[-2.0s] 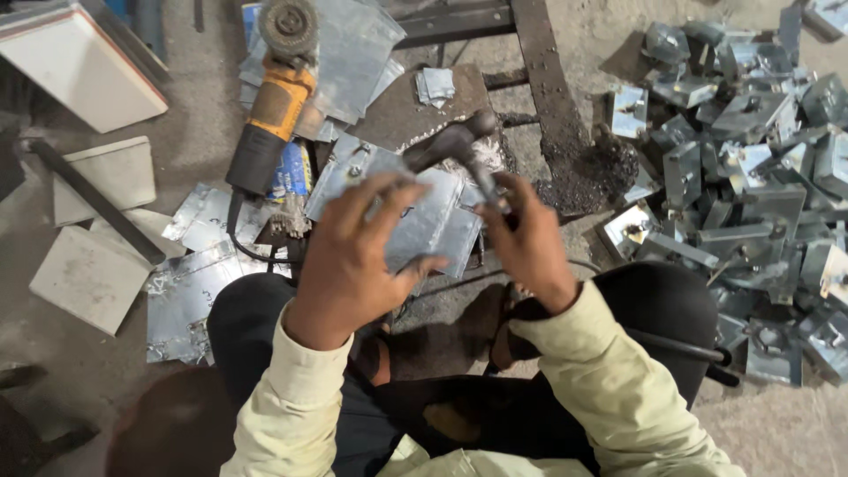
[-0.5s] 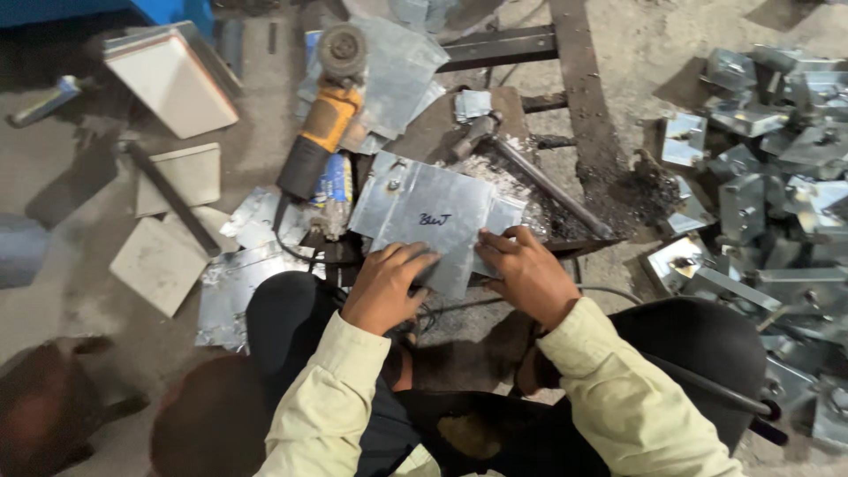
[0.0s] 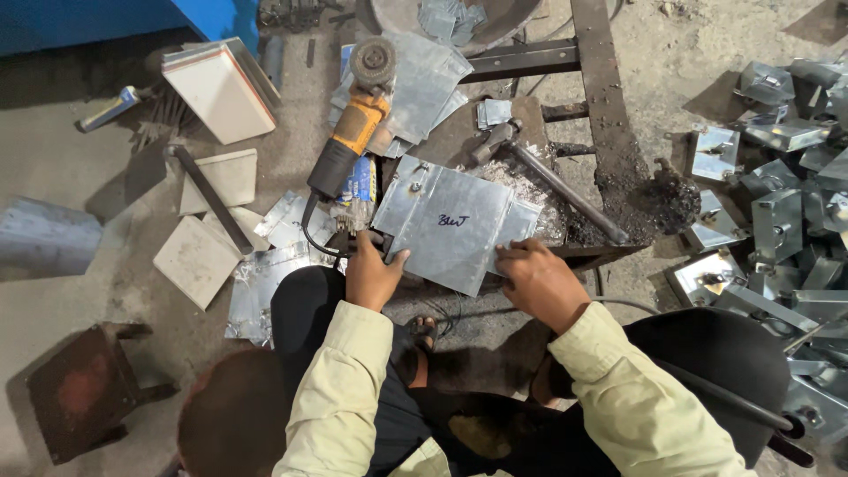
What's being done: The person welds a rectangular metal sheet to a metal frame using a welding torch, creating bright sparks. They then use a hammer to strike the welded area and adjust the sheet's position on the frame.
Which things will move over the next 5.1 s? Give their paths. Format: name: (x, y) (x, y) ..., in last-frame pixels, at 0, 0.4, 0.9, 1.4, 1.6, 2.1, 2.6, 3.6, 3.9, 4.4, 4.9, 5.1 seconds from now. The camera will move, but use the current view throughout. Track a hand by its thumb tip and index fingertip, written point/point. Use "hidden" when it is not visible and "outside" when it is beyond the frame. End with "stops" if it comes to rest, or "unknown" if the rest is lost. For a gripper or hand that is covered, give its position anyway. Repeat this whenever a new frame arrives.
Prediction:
ball-peen hammer: (543, 175) (543, 175) (543, 175) (543, 175) (543, 175) (543, 175) (543, 175) (560, 171) (561, 168) (542, 174) (526, 188) (561, 166)
metal sheet with handwriting: (450, 223) (435, 214) (431, 207) (427, 205) (425, 209) (431, 200) stops
small square metal piece: hidden (529, 216) (529, 216) (529, 216) (529, 216) (527, 209) (520, 191) (455, 111) stops
left hand: (408, 249)/(379, 238) (373, 229)/(371, 224) (392, 239)/(369, 219) (484, 251)/(474, 221) (482, 280)/(465, 230) (484, 238)/(474, 204) (497, 268)/(469, 206) (458, 256)/(472, 214) (454, 258)/(472, 211) (462, 240)/(473, 205) (464, 251)/(474, 210) (457, 259)/(477, 210)
right hand: (509, 289)/(501, 265) (480, 291)/(473, 270) (483, 280)/(471, 266) (483, 270)/(481, 260) (534, 250)/(525, 204) (532, 221)/(544, 199) (541, 189)/(543, 183) (572, 198)/(590, 184) (565, 207)/(584, 169) (545, 208)/(535, 173) (548, 212)/(532, 183) (562, 210)/(556, 174)

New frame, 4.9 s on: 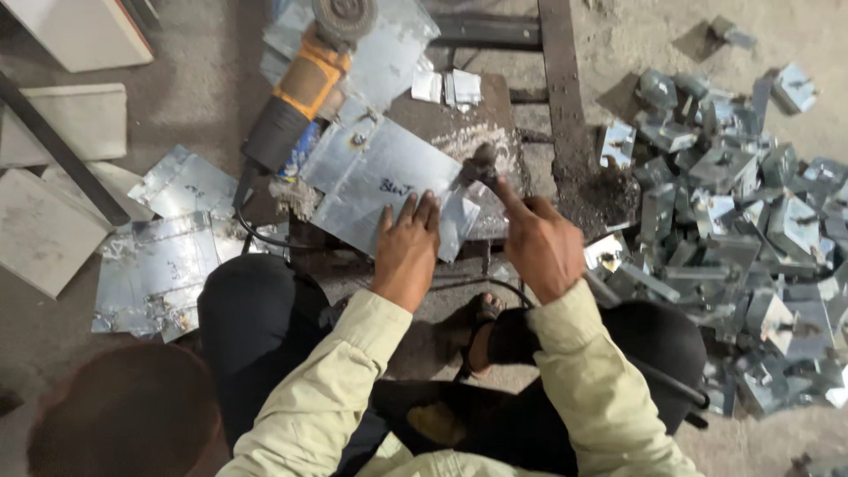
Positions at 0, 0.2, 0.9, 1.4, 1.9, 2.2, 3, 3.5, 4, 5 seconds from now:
ball-peen hammer: (496, 183) (540, 165) (503, 179) (630, 202) (605, 213) (551, 205) (516, 225) (536, 130) (507, 139) (526, 144)
small square metal piece: (427, 86) (427, 86) (427, 86) (427, 86) (427, 86) (427, 86) (427, 86) (427, 86) (427, 86) (425, 104)
left hand: (422, 245)/(434, 200) (414, 253)/(437, 201) (421, 246)/(435, 208) (418, 262)/(434, 216) (425, 244)/(432, 206) (423, 250)/(434, 209) (418, 252)/(429, 207) (423, 251)/(434, 225) (428, 245)/(439, 232) (435, 253)/(441, 238)
right hand: (518, 211)/(506, 179) (540, 211)/(543, 175) (519, 215)/(506, 176) (594, 240)/(632, 199) (569, 235)/(576, 209) (536, 229)/(540, 194) (516, 251)/(527, 211) (526, 152)/(550, 130) (529, 167)/(532, 131) (438, 105)/(435, 89)

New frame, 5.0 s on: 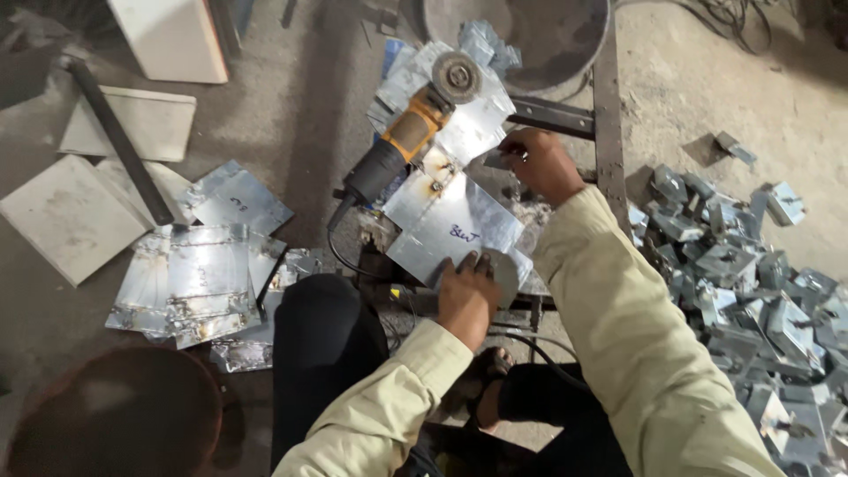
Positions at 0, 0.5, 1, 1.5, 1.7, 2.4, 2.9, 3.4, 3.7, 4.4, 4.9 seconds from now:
ball-peen hammer: (591, 210) (608, 220) stops
metal sheet with handwriting: (454, 229) (450, 227) (450, 236) (448, 236) stops
small square metal piece: (500, 158) (539, 235) (523, 245) (519, 243) (520, 246) (518, 249) (518, 250) (518, 249) (516, 251) (518, 254) (523, 250)
left hand: (485, 295)/(490, 281) (480, 288)/(485, 262) (502, 292)/(503, 268) (494, 290)/(499, 270) (495, 294)/(497, 271) (500, 298)/(505, 263) (501, 299)/(509, 262) (502, 301)/(504, 260) (504, 300)/(498, 256) (495, 318)/(494, 278) (491, 313)/(512, 280)
right hand: (503, 159)/(501, 145) (555, 232)/(553, 223) (532, 239)/(531, 230) (525, 243)/(531, 231) (531, 259)/(533, 235) (532, 272)/(530, 248) (533, 271)/(530, 248) (533, 271)/(527, 246) (531, 274)/(525, 247) (530, 274)/(525, 252) (560, 246)/(557, 228)

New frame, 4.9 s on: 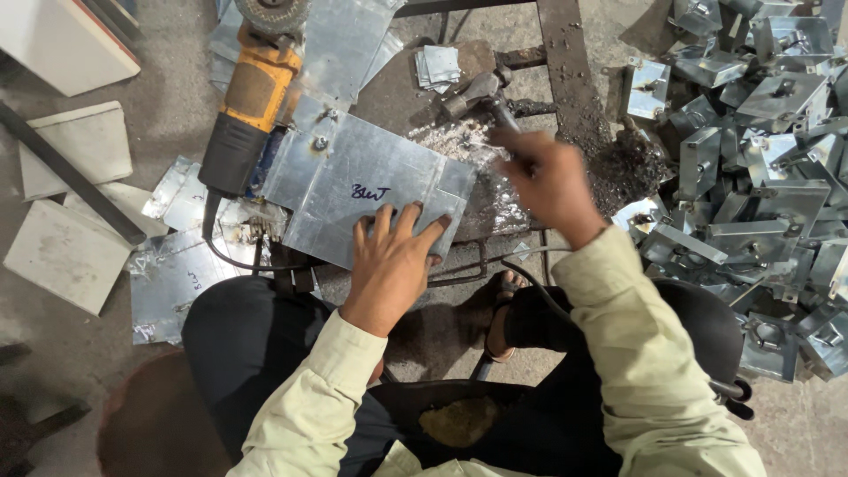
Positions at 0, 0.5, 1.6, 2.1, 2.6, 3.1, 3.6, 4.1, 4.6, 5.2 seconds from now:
ball-peen hammer: (505, 122) (505, 122) (505, 122) (505, 122) (515, 127) (578, 102) (488, 123) (492, 115) (489, 119) (522, 80)
metal sheet with handwriting: (363, 189) (364, 188) (363, 182) (362, 183) (366, 185) (315, 185) stops
black welding electrode holder: (737, 401) hidden (714, 383) (706, 391) (693, 404) stops
left hand: (428, 259)/(445, 217) (433, 257)/(439, 226) (434, 253)/(441, 207) (431, 255)/(431, 214) (441, 258)/(433, 210) (308, 139)/(281, 97) (436, 199)/(410, 130) (457, 171)/(442, 113) (458, 175)/(446, 116) (532, 152)/(495, 53)
right hand: (499, 164)/(492, 141) (592, 116)/(593, 110) (730, 377)/(677, 387) (607, 207)/(619, 193) (542, 170)/(555, 148) (499, 170)/(522, 125) (458, 158)/(468, 129) (455, 150)/(468, 110) (445, 155)/(463, 118) (451, 163)/(455, 135)

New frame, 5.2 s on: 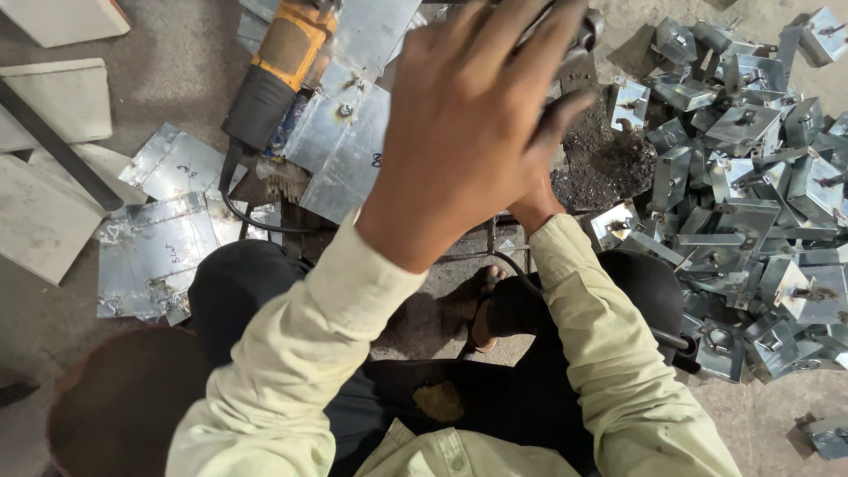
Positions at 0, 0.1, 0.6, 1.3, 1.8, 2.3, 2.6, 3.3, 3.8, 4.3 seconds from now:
black welding electrode holder: (686, 355) (686, 355) (686, 355) (686, 355) (686, 355) (709, 356) outside (699, 287) (590, 275) (569, 265)
left hand: (581, 100)/outside (610, 78)/outside (552, 58)/(575, 18) (538, 44)/(562, 11) (548, 51)/(566, 31) (549, 58)/(565, 42) (552, 80)/(580, 51) (533, 16)/(538, 22) (536, 70)/(559, 42) (551, 54)/(570, 46)
right hand: (474, 136)/(477, 112) (470, 152)/(480, 117) (501, 139)/(510, 120) (481, 160)/(492, 139) (774, 291)/(751, 303) (725, 367)/(686, 327) outside/(833, 270) (606, 261)/(690, 243) (538, 314)/(593, 261) (522, 306)/(572, 250)

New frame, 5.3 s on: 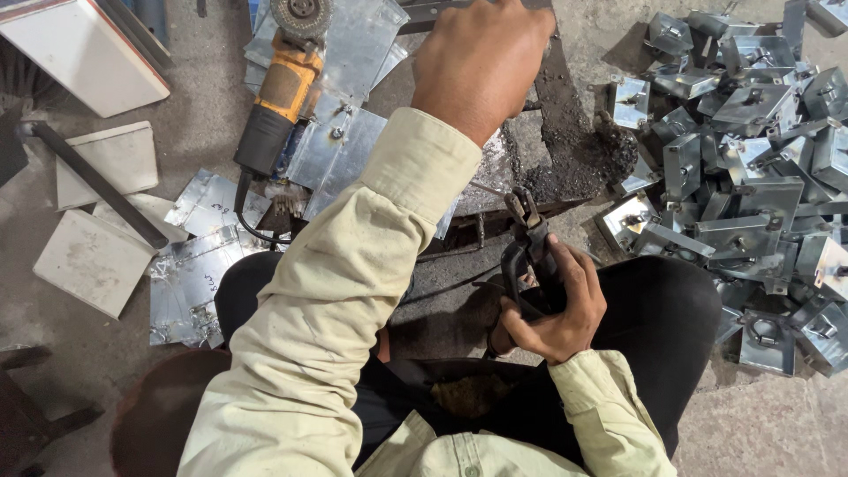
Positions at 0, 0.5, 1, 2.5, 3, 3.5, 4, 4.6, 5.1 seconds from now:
ball-peen hammer: hidden hidden hidden (464, 102) (459, 100) (458, 113) (457, 116) (459, 120) hidden
black welding electrode holder: (537, 249) (535, 252) (608, 275) (748, 198) (657, 196) (564, 212) (554, 216) stops
left hand: (511, 55)/(532, 30) (514, 50)/(525, 39) (519, 43)/(534, 33) (473, 99)/(478, 58) (468, 74)/(464, 40) (473, 90)/(494, 38) (473, 89)/(497, 34) (479, 86)/(502, 37) (482, 82)/(497, 40)
right hand: (512, 302)/(555, 240) (508, 297)/(552, 241) (572, 314)/(638, 263) (701, 236)/(779, 211) (594, 230)/(674, 201) (525, 266)/(574, 198) (522, 270)/(565, 201) stops

